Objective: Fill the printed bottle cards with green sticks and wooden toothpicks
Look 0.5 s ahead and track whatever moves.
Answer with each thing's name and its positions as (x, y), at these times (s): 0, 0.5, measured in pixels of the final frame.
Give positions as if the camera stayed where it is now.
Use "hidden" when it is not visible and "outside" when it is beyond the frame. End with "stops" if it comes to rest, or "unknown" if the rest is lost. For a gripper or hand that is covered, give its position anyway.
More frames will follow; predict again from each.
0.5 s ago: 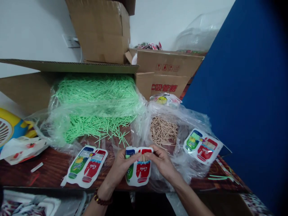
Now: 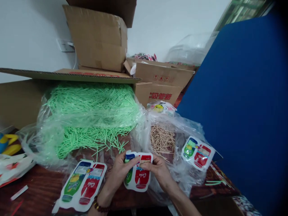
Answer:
printed soda bottle card pouch: (138, 171) (136, 161)

